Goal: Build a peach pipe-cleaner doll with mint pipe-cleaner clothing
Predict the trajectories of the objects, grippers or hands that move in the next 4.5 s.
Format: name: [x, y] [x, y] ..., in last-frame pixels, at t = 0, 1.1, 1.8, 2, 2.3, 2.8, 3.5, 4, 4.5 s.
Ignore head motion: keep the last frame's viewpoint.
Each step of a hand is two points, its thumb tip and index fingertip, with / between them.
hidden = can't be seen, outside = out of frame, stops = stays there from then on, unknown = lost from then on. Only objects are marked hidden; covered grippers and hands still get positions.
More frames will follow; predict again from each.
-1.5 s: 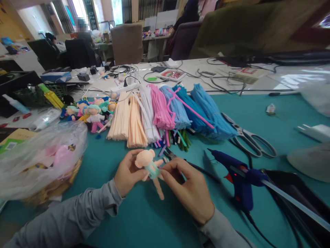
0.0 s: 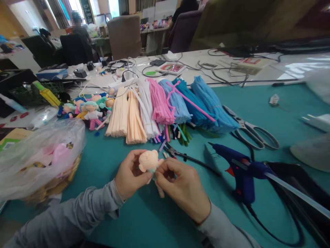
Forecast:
peach pipe-cleaner doll with mint top: [153, 170] [150, 169] [147, 166] [146, 165] [147, 166] [147, 167] [149, 169] [153, 170] [153, 170]
left hand: [154, 173]/[148, 154] [152, 170]/[144, 153] [146, 167]/[140, 151] [146, 166]/[140, 150] [145, 168]/[141, 151] [146, 168]/[141, 151] [148, 169]/[142, 152] [148, 171]/[145, 153] [150, 172]/[146, 153]
right hand: [159, 170]/[162, 182] [157, 171]/[157, 182] [156, 169]/[153, 176] [153, 170]/[149, 175] [154, 174]/[148, 178] [151, 172]/[149, 176] [186, 166]/[185, 175] unknown

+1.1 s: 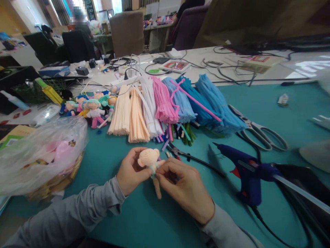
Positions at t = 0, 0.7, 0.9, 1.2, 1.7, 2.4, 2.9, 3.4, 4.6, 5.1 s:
peach pipe-cleaner doll with mint top: [153, 168] [150, 165] [149, 164] [150, 165] [150, 166] [152, 169] [156, 170] [156, 170] [151, 162] [151, 162]
left hand: [156, 169]/[148, 152] [149, 166]/[143, 150] [149, 166]/[143, 149] [148, 167]/[144, 150] [149, 167]/[144, 150] [151, 168]/[145, 151] [151, 171]/[148, 152] [154, 171]/[149, 152] [140, 155]/[144, 144] [139, 150]/[140, 145]
right hand: [161, 171]/[160, 182] [160, 169]/[156, 176] [157, 170]/[152, 175] [158, 174]/[151, 178] [154, 171]/[152, 176] [191, 166]/[190, 175] unknown

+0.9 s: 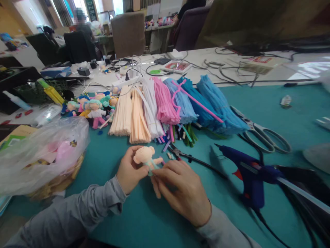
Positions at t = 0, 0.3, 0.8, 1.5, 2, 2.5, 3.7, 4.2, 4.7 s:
peach pipe-cleaner doll with mint top: [151, 165] [151, 166] [151, 167] [153, 170] [157, 171] [158, 171] [153, 163] stops
left hand: [150, 167]/[145, 150] [150, 168]/[145, 151] [150, 169]/[145, 151] [152, 169]/[147, 152] [152, 172]/[149, 153] [155, 173]/[150, 153] [141, 155]/[145, 145] [141, 151]/[141, 146] [140, 152]/[142, 147]
right hand: [158, 171]/[153, 176] [159, 176]/[152, 179] [156, 173]/[153, 177] [193, 168]/[192, 177] unknown

